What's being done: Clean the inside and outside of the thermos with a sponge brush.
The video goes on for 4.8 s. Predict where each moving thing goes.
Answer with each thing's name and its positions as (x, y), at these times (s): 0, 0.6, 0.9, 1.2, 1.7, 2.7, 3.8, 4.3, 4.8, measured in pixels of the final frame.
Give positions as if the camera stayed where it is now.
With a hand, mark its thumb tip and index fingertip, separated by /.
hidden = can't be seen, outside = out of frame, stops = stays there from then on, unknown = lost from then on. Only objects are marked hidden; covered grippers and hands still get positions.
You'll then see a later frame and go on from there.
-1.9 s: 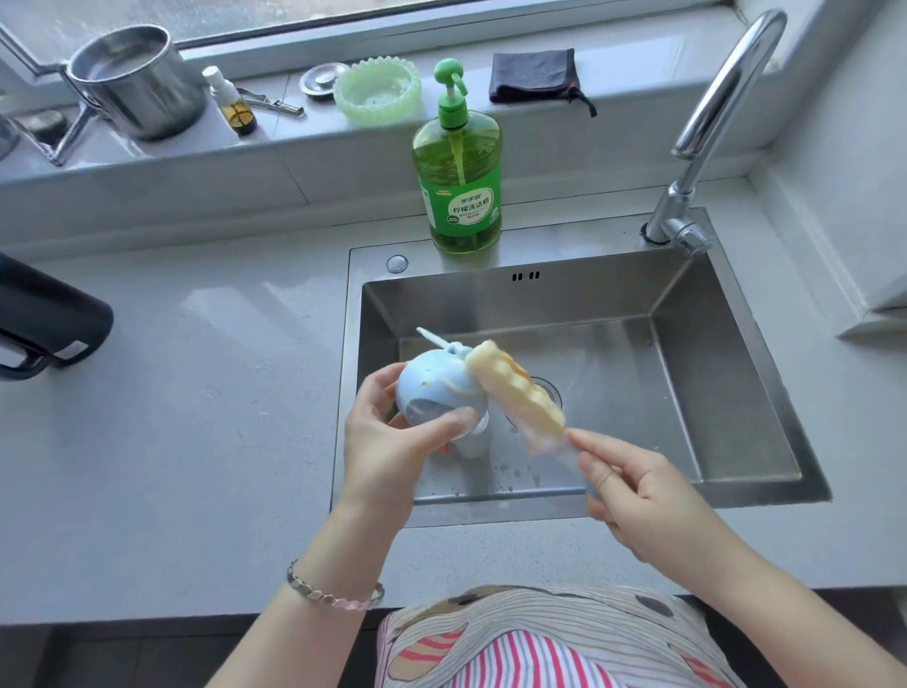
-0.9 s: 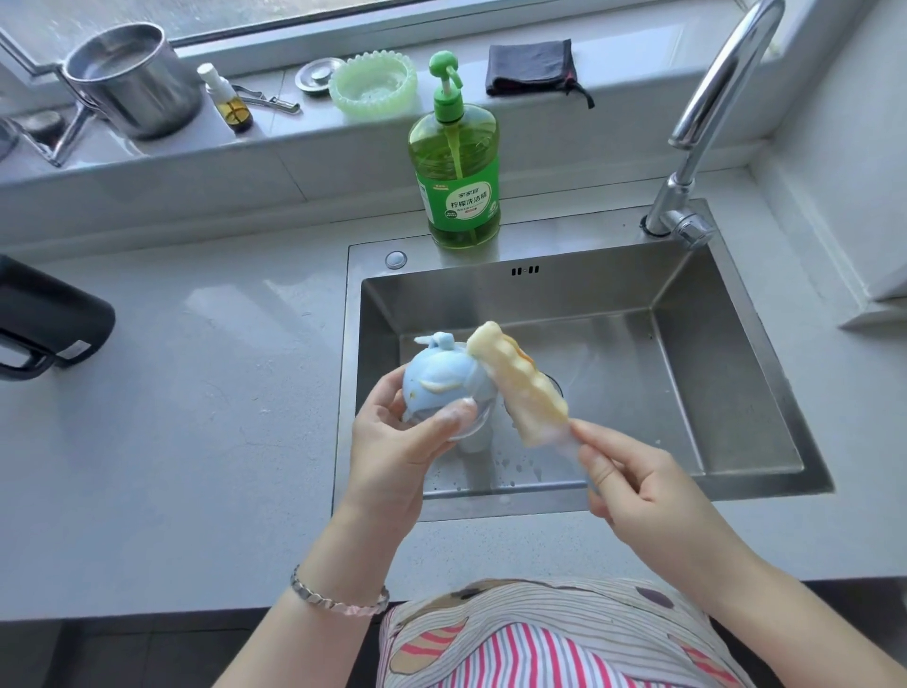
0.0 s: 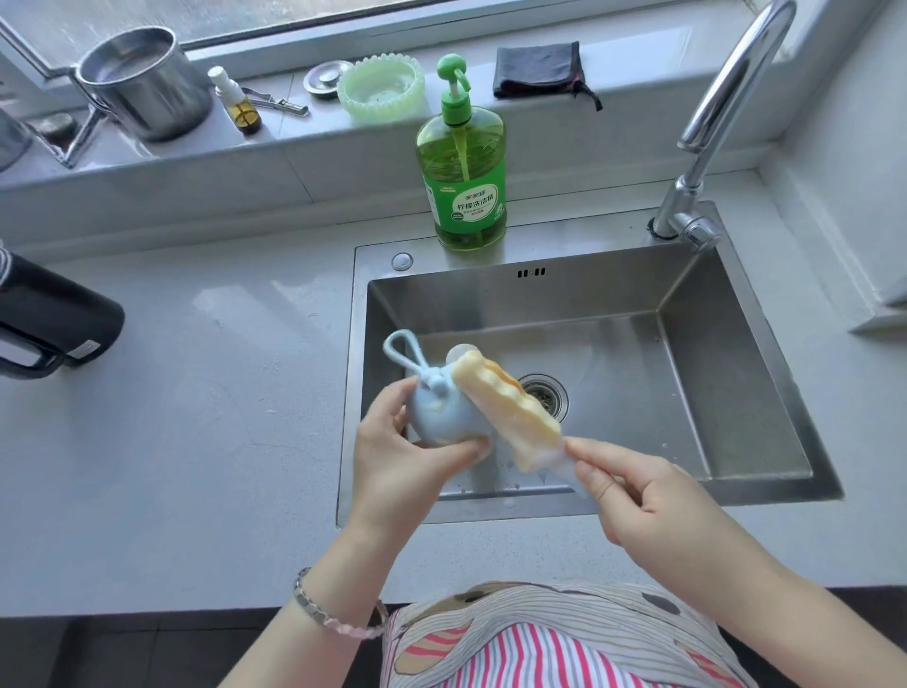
light blue lid with loop strap: (448, 407) (448, 398) (450, 384) (462, 375) (519, 418) (473, 401) (462, 393) (462, 409) (456, 365)
yellow sponge brush with blue handle: (527, 428) (527, 411) (539, 402) (561, 407) (570, 362) (553, 404) (565, 405) (549, 412) (552, 401)
left hand: (492, 450)/(457, 383) (501, 444)/(457, 377) (496, 430)/(446, 367) (512, 413)/(419, 314) (549, 463)/(507, 386) (520, 454)/(467, 398) (480, 407)/(453, 364) (490, 436)/(457, 370) (459, 336)/(461, 350)
right hand: (570, 462)/(536, 448) (566, 443)/(548, 437) (575, 441)/(550, 422) (589, 435)/(563, 419) (549, 426)/(549, 400) (581, 437)/(552, 418) (595, 452)/(571, 428) (580, 454)/(561, 438) (580, 447)/(552, 423)

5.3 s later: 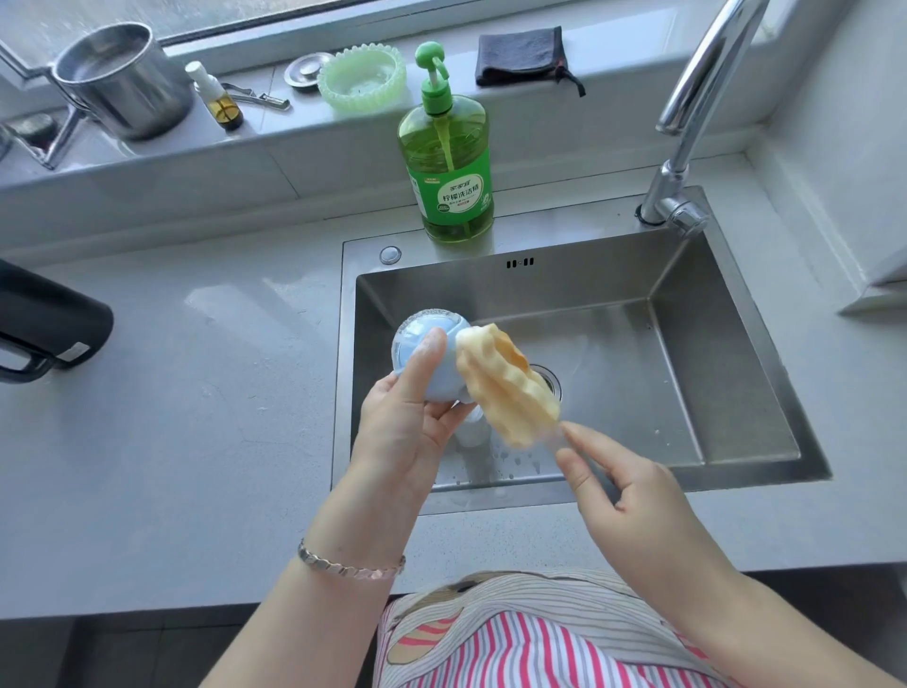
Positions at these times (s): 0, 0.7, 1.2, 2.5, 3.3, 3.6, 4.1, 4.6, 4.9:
light blue lid with loop strap: (431, 355) (488, 401) (502, 431) (456, 422) (444, 420) (448, 432) (422, 413) (431, 420) (434, 428)
yellow sponge brush with blue handle: (526, 407) (562, 358) (539, 357) (516, 419) (527, 431) (528, 433) (531, 429) (538, 431) (523, 431)
left hand: (441, 334)/(451, 342) (528, 456)/(479, 372) (521, 457)/(456, 354) (507, 465)/(473, 400) (487, 467)/(460, 393) (485, 479)/(471, 403) (460, 453)/(430, 383) (465, 458)/(434, 389) (472, 467)/(443, 405)
right hand: (556, 447)/(531, 420) (564, 381)/(546, 390) (500, 437)/(512, 402) (563, 473)/(543, 444) (581, 470)/(547, 444) (581, 462)/(548, 433) (572, 466)/(543, 410) (582, 467)/(563, 464) (566, 466)/(549, 461)

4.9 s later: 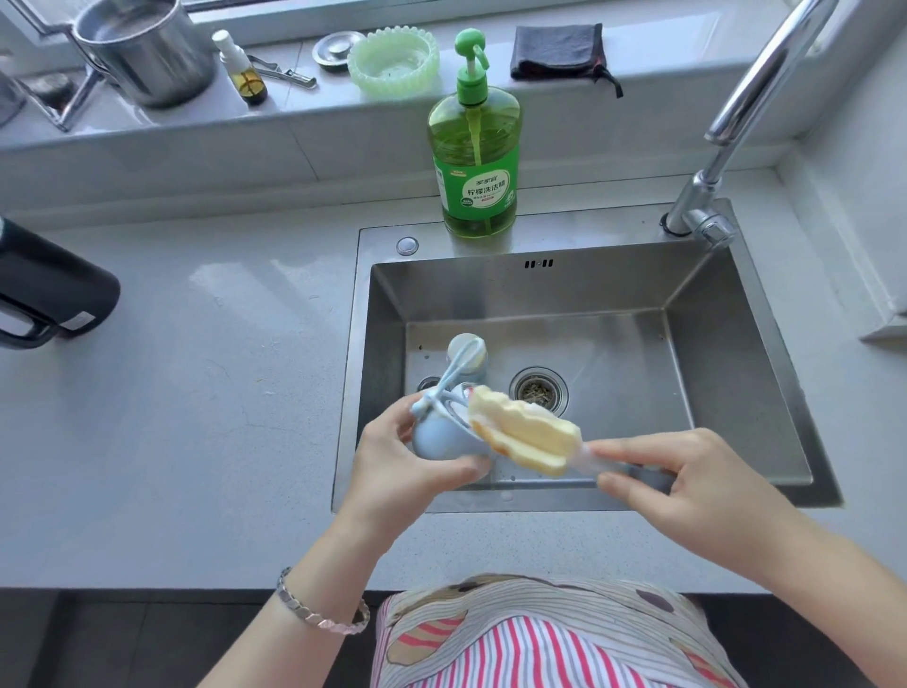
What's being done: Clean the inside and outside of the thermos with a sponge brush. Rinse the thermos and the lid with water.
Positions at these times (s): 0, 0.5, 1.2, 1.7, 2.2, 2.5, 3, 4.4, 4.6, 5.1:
light blue lid with loop strap: (449, 428) (458, 452) (409, 372) (437, 395) (438, 390) (431, 387) stops
yellow sponge brush with blue handle: (548, 441) (523, 439) (557, 386) (564, 414) (588, 433) (703, 397) (695, 273) (654, 285) (654, 283) (662, 248)
left hand: (493, 473)/(465, 408) (489, 494)/(468, 433) (415, 383)/(395, 354) (436, 406)/(430, 360) (432, 401)/(431, 368) (500, 384)/(505, 372) (600, 360)/(592, 350) (627, 242)/(635, 254) (609, 236)/(620, 261) (657, 270)/(625, 249)
right hand: (590, 480)/(577, 475) (560, 472)/(538, 448) (572, 422)/(566, 404) (573, 455)/(562, 433) (599, 463)/(588, 452) (760, 394)/(737, 401) (724, 240)/(700, 212) (683, 308)/(670, 290) (686, 306)/(675, 291) (687, 265)/(674, 262)

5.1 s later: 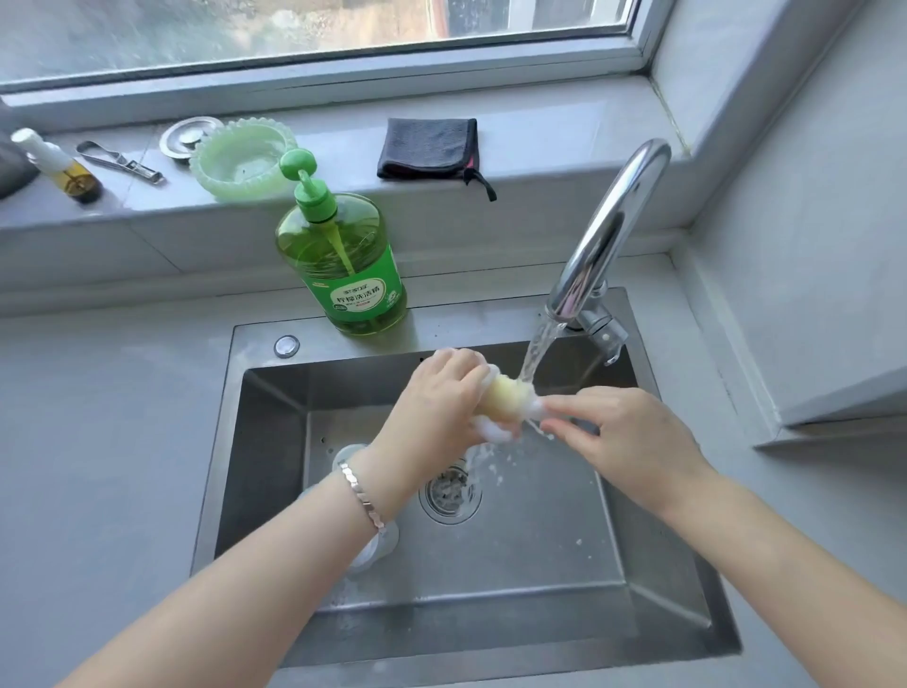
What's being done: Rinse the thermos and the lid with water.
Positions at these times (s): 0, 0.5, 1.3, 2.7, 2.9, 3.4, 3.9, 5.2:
yellow sponge brush with blue handle: (517, 401) (521, 411) (524, 424) (523, 473) (523, 506) (618, 571) outside hidden
left hand: (517, 421)/(490, 386) (477, 419)/(514, 401) (485, 354)/(495, 365) (500, 390)/(500, 405) (481, 399)/(492, 426) (460, 498)/(475, 504) (577, 384)/(556, 396) outside
right hand: (543, 423)/(531, 417) (544, 422)/(538, 423) (548, 459)/(543, 439) (543, 504)/(529, 504) (543, 534)/(527, 530) (672, 596)/(626, 607) outside/(877, 292) unknown

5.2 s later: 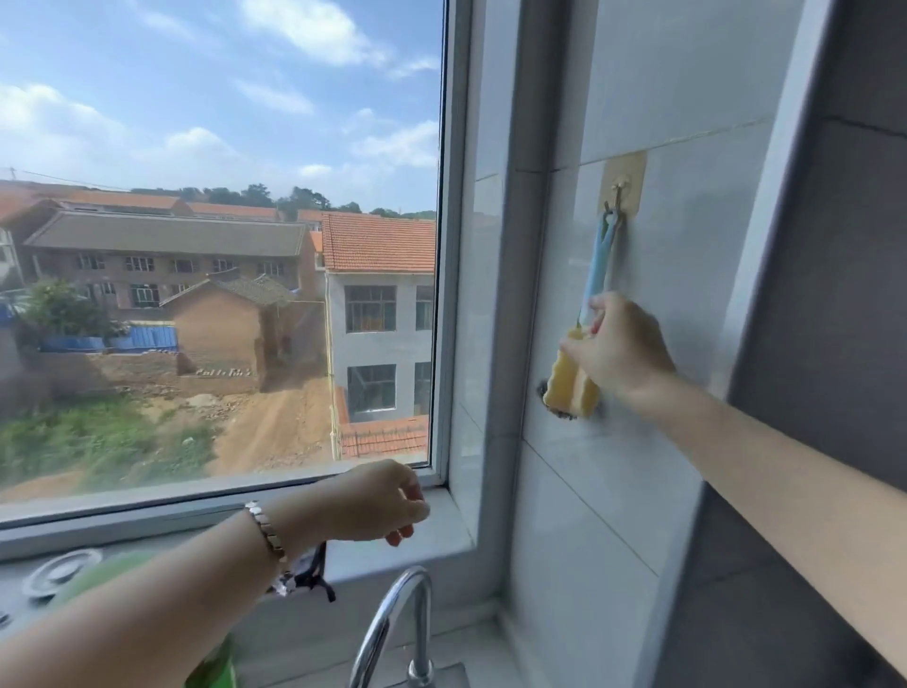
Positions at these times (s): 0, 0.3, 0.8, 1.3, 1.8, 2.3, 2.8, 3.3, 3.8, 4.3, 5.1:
yellow sponge brush with blue handle: (584, 340) (555, 398) hidden hidden hidden hidden hidden hidden hidden hidden hidden
left hand: (426, 505)/(421, 520) outside outside outside outside outside outside outside outside outside outside
right hand: (560, 340)/(584, 302) outside outside outside outside outside outside outside outside outside outside

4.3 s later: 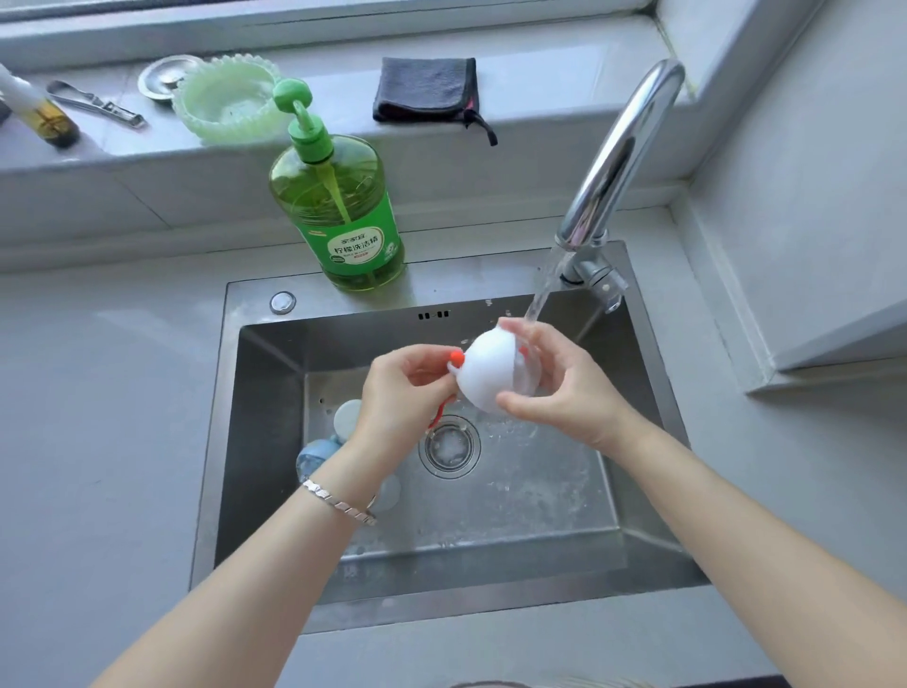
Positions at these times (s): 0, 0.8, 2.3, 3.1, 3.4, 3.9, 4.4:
white lid with red loop strap: (497, 370) (548, 378) (382, 580) (160, 433) (147, 436) stops
white thermos body: (383, 492) (383, 492) (383, 492) (383, 492) (383, 492) (376, 492) (518, 395)
left hand: (465, 369)/(467, 357) (487, 330)/(501, 369) (409, 611)/(376, 508) (186, 449)/(137, 404) (341, 553)/(348, 508) (366, 514)/(369, 512) (461, 406)/(461, 392)
right hand: (494, 397)/(493, 324) (543, 346)/(522, 345) (388, 632)/(325, 514) (355, 522)/(337, 505) (410, 532)/(394, 517) (515, 531)/(504, 517) (593, 394)/(575, 384)

